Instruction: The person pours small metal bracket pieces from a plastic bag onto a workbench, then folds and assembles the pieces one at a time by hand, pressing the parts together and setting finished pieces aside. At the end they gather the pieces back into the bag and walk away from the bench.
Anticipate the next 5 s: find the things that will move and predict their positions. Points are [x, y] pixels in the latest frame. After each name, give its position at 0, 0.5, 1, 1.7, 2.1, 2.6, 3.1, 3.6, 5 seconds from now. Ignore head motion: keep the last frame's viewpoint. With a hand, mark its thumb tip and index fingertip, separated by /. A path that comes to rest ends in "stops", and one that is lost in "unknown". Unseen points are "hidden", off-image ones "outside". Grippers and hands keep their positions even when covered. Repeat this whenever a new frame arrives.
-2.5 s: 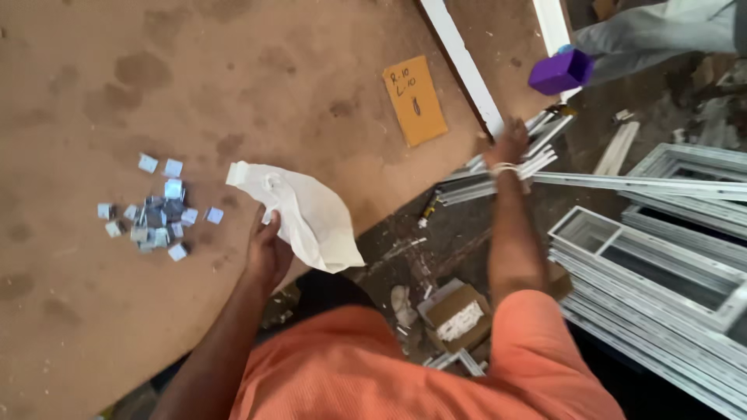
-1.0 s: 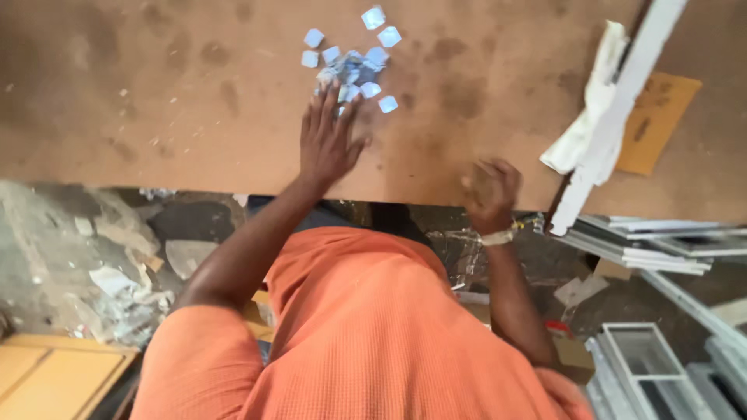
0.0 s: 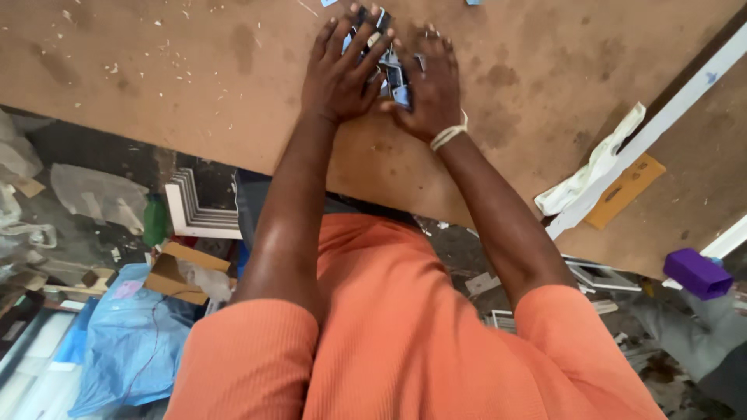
pile of metal brackets: [385, 61] [396, 69] [393, 76] [375, 67] stops
stack of nested metal brackets: hidden hidden hidden [436, 55] [372, 171] [385, 190] [371, 161] [360, 164] [365, 168]
small metal angle bracket: hidden [420, 124] [420, 124] [420, 124] [420, 124] [420, 124] [418, 122] [385, 133] hidden
left hand: [388, 67]/[398, 19] [379, 74]/[386, 34] [377, 84]/[380, 51] [339, 179]/[358, 168] [345, 143]/[390, 135] [386, 176]/[394, 165] [378, 142]/[386, 134] [365, 147]/[376, 138] [363, 158]/[374, 153]
right hand: [371, 95]/[396, 26] [437, 31]/[446, 26] [437, 60]/[448, 57] [425, 46]/[438, 49] [378, 184]/[383, 179] [395, 192]/[388, 186] [414, 117]/[421, 108] [389, 123]/[396, 115] [387, 168]/[380, 162]

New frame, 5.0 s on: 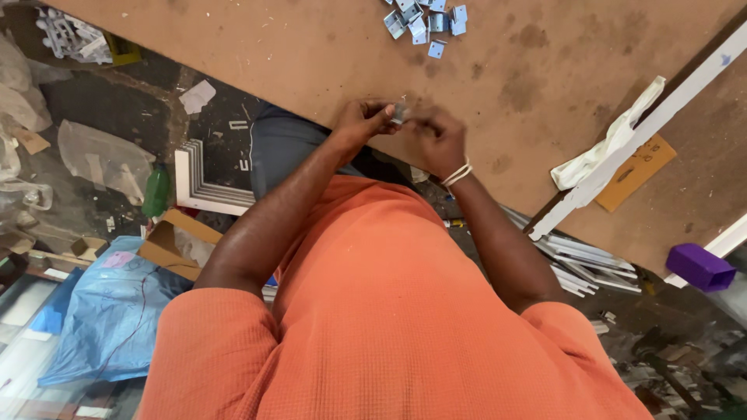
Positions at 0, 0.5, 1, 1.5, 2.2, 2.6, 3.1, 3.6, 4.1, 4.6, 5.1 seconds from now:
stack of nested metal brackets: [398, 114] [394, 123] [395, 111] [389, 103] [381, 104] [385, 95] [377, 111] [378, 110] [380, 112] stops
small metal angle bracket: hidden hidden hidden [419, 31] [439, 49] hidden hidden hidden hidden hidden hidden
small metal angle bracket: hidden hidden hidden hidden hidden [449, 24] [449, 24] [448, 37] [411, 105] hidden hidden
left hand: [399, 102]/[407, 103] [398, 107]/[406, 103] [398, 94]/[405, 88] [393, 97]/[400, 88] [382, 91]/[390, 81] [391, 93]/[392, 72] [383, 100]/[390, 91] [381, 97]/[390, 95] [382, 101]/[391, 95] [387, 106]/[397, 101] [385, 100]/[399, 96]
right hand: [419, 117]/[415, 108] [431, 70]/[435, 48] [424, 38]/[441, 29] [389, 111]/[393, 104] [433, 39]/[447, 20] [391, 100]/[395, 93] [389, 96]/[401, 92] [457, 31]/[455, 24] [419, 97]/[417, 89] [390, 115]/[389, 103] [460, 16]/[466, 6]

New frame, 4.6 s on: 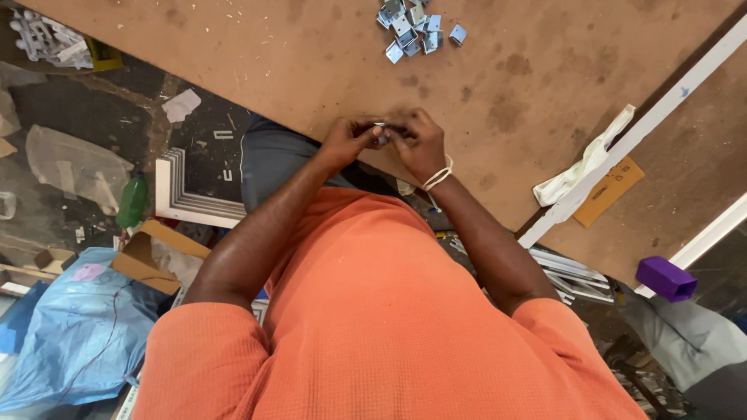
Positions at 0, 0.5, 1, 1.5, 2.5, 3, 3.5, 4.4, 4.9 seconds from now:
stack of nested metal brackets: [381, 129] [382, 131] [378, 120] [369, 130] [366, 118] [319, 74] [261, 19] stops
stack of nested metal brackets: hidden hidden hidden hidden [444, 108] [455, 122] [398, 147] [397, 141] [375, 140]
left hand: [385, 123]/[395, 118] [384, 118]/[397, 115] [377, 110]/[389, 102] [373, 111]/[387, 107] [368, 102]/[381, 92] [270, 16]/outside [398, 133]/[401, 109] [388, 148]/[386, 141] [374, 134]/[382, 135]
right hand: [389, 133]/[389, 121] [457, 42]/[464, 34] [384, 133]/[387, 124] [438, 57]/[438, 45] [444, 102]/[444, 92] [456, 112]/[453, 109] [402, 147]/[396, 139] [398, 144]/[397, 129] [400, 118]/[393, 99]

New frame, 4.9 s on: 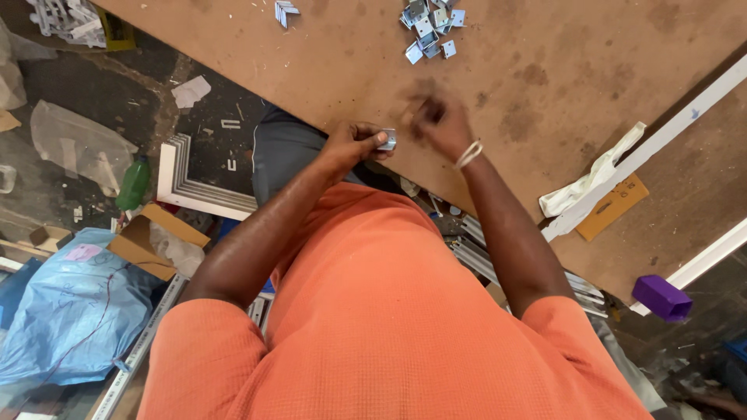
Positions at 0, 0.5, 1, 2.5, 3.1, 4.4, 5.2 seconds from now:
stack of nested metal brackets: [386, 140] [388, 124] [384, 125] [392, 126] [382, 128] [381, 125] [374, 127]
small metal angle bracket: [448, 49] [423, 86] hidden hidden hidden hidden hidden
left hand: [386, 134]/[394, 135] [386, 115]/[392, 112] [387, 125]/[388, 119] [394, 124]/[405, 105] [387, 118]/[400, 109] [385, 104]/[393, 109] [382, 109]/[392, 112]
right hand: [413, 120]/[407, 101] [434, 101]/[429, 92] [392, 146]/[386, 133] [424, 119]/[423, 112] [416, 68]/[432, 51] [430, 55]/[436, 50] [426, 75]/[432, 71]

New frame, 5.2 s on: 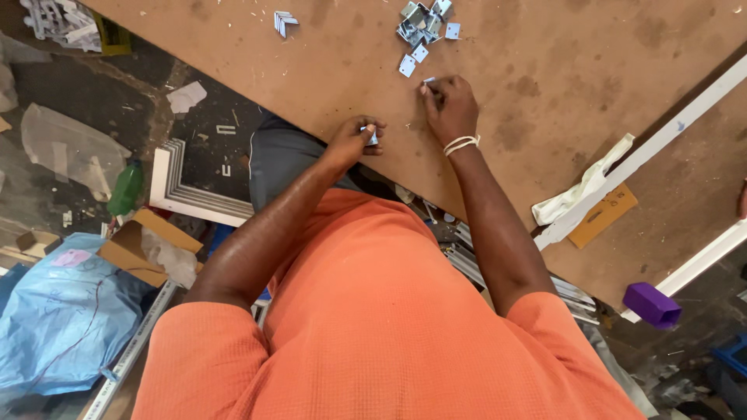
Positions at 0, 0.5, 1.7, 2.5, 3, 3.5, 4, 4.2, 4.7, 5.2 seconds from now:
stack of nested metal brackets: [370, 135] [370, 133] [363, 139] [363, 145] [381, 133] [374, 141] [379, 154] [375, 150] [369, 137] [330, 49]
left hand: [378, 118]/[388, 121] [369, 99]/[392, 119] [365, 108]/[383, 122] [364, 111]/[385, 132] [373, 119]/[379, 115] [373, 137]/[379, 122] [368, 152]/[372, 139] [370, 153]/[374, 140] [373, 139]/[373, 126] [327, 48]/[337, 30]
right hand: [422, 86]/[428, 82] [375, 148]/[372, 140] [401, 70]/[407, 59] [365, 159]/[369, 142] [375, 136]/[378, 123] [384, 138]/[378, 130] [382, 151]/[375, 148] [376, 151]/[373, 152] [376, 133]/[375, 131] [382, 153]/[386, 139]

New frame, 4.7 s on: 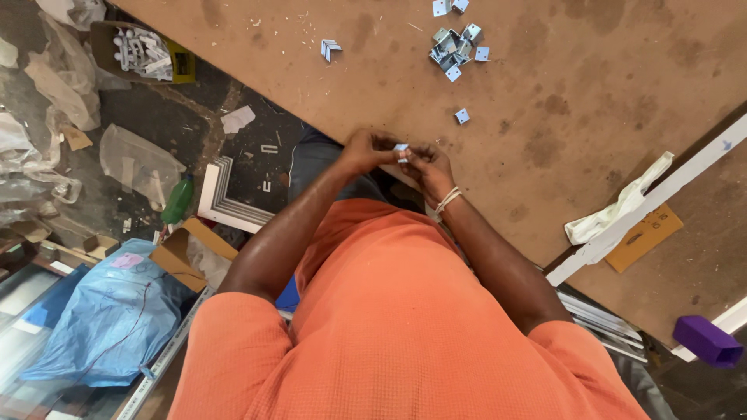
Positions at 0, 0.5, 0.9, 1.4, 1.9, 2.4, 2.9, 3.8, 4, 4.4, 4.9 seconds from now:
pile of metal brackets: [455, 49] [455, 49] [455, 49] [455, 49] [456, 58] [466, 105] [473, 109] stops
stack of nested metal brackets: [402, 153] [369, 73] stops
small metal angle bracket: [462, 117] [462, 117] [462, 117] [419, 133] [394, 153] [393, 153] [418, 149] [427, 167] [423, 167] stops
left hand: [405, 155]/[406, 143] [367, 72]/[376, 57] [368, 76]/[377, 58] [417, 115]/[426, 117] [404, 153]/[414, 135] [404, 153]/[414, 136] [420, 142]/[415, 136] [433, 152]/[443, 154] [429, 155]/[441, 154] [428, 147]/[436, 155] [424, 145]/[435, 153]
right hand: [408, 149]/[407, 148] [413, 169]/[418, 155] [435, 172]/[453, 149] [428, 144]/[431, 131] [429, 80]/[439, 44] [483, 117]/[493, 102] [514, 127]/[520, 122] [436, 170]/[443, 161] [474, 145]/[482, 141] [449, 160]/[454, 157] [473, 138]/[476, 130]

